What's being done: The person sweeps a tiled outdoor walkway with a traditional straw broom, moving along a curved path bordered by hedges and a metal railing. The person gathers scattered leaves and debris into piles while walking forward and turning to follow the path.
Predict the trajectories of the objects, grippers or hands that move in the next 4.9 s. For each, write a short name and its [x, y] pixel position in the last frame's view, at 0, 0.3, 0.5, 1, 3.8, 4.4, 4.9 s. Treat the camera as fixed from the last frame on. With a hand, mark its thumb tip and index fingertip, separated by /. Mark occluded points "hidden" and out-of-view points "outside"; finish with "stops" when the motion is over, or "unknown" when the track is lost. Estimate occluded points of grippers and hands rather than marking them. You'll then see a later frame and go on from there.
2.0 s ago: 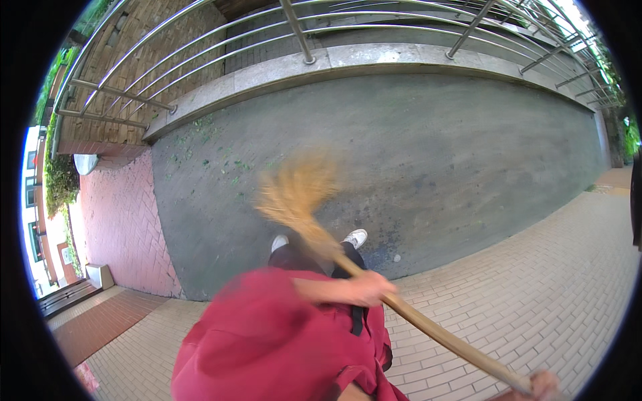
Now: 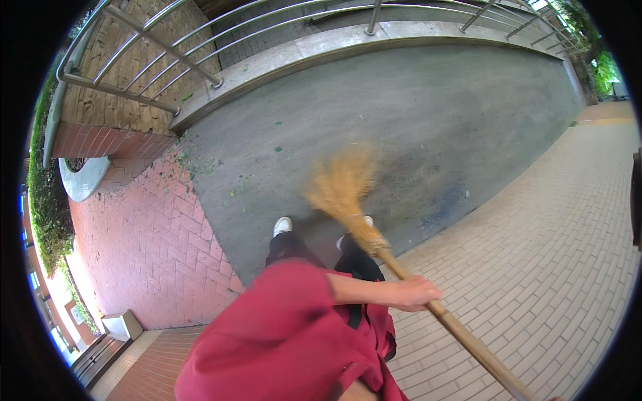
straw broom with bamboo handle: [406, 279] [231, 261] [211, 263] [256, 236] [160, 275] [142, 319] [150, 310]
left hand: [426, 306]/[433, 299] [236, 259]/[232, 253] [209, 250]/[210, 247] [289, 281]/[290, 279] [193, 317]/[190, 318] [164, 303]/[165, 299] [180, 334]/[179, 333]

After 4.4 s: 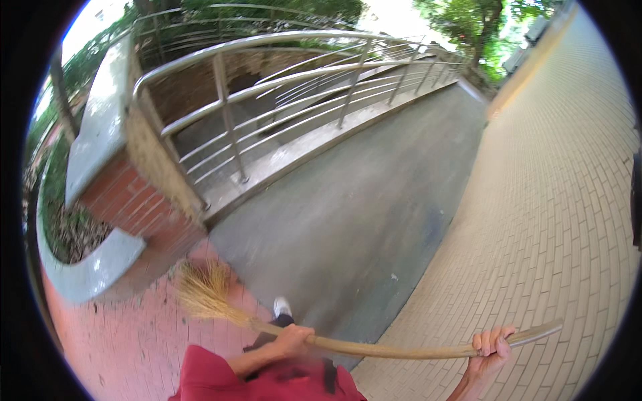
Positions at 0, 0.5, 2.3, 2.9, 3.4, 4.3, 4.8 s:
straw broom with bamboo handle: [326, 343] [324, 334] outside outside outside hidden hidden
left hand: [311, 344]/[312, 338] [356, 351]/[357, 348] outside outside outside outside outside

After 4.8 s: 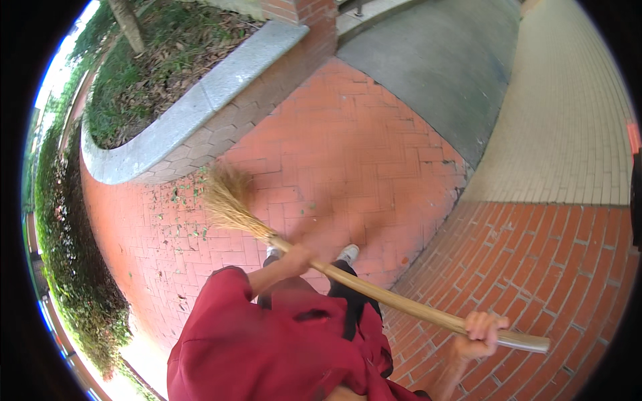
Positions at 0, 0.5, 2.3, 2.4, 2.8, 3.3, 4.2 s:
straw broom with bamboo handle: [329, 271] [281, 252] [197, 374] [206, 376] [203, 383] [173, 385] [132, 356]
left hand: [316, 264]/[318, 262] [315, 285]/[318, 280] [206, 366]/[209, 367] [216, 388]/[219, 389] [215, 388]/[218, 390] [183, 377]/[184, 377] [145, 356]/[146, 358]

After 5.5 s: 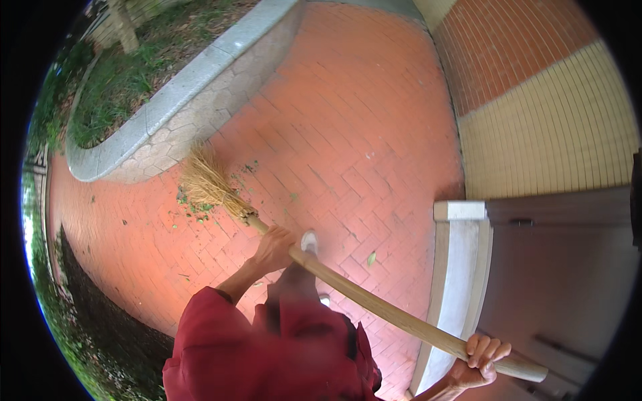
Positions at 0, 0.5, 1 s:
straw broom with bamboo handle: [313, 266] [409, 336] [316, 353]
left hand: [297, 250]/[294, 246] [404, 330]/[408, 329] [297, 316]/[299, 312]
right hand: [489, 363]/[495, 362] outside outside

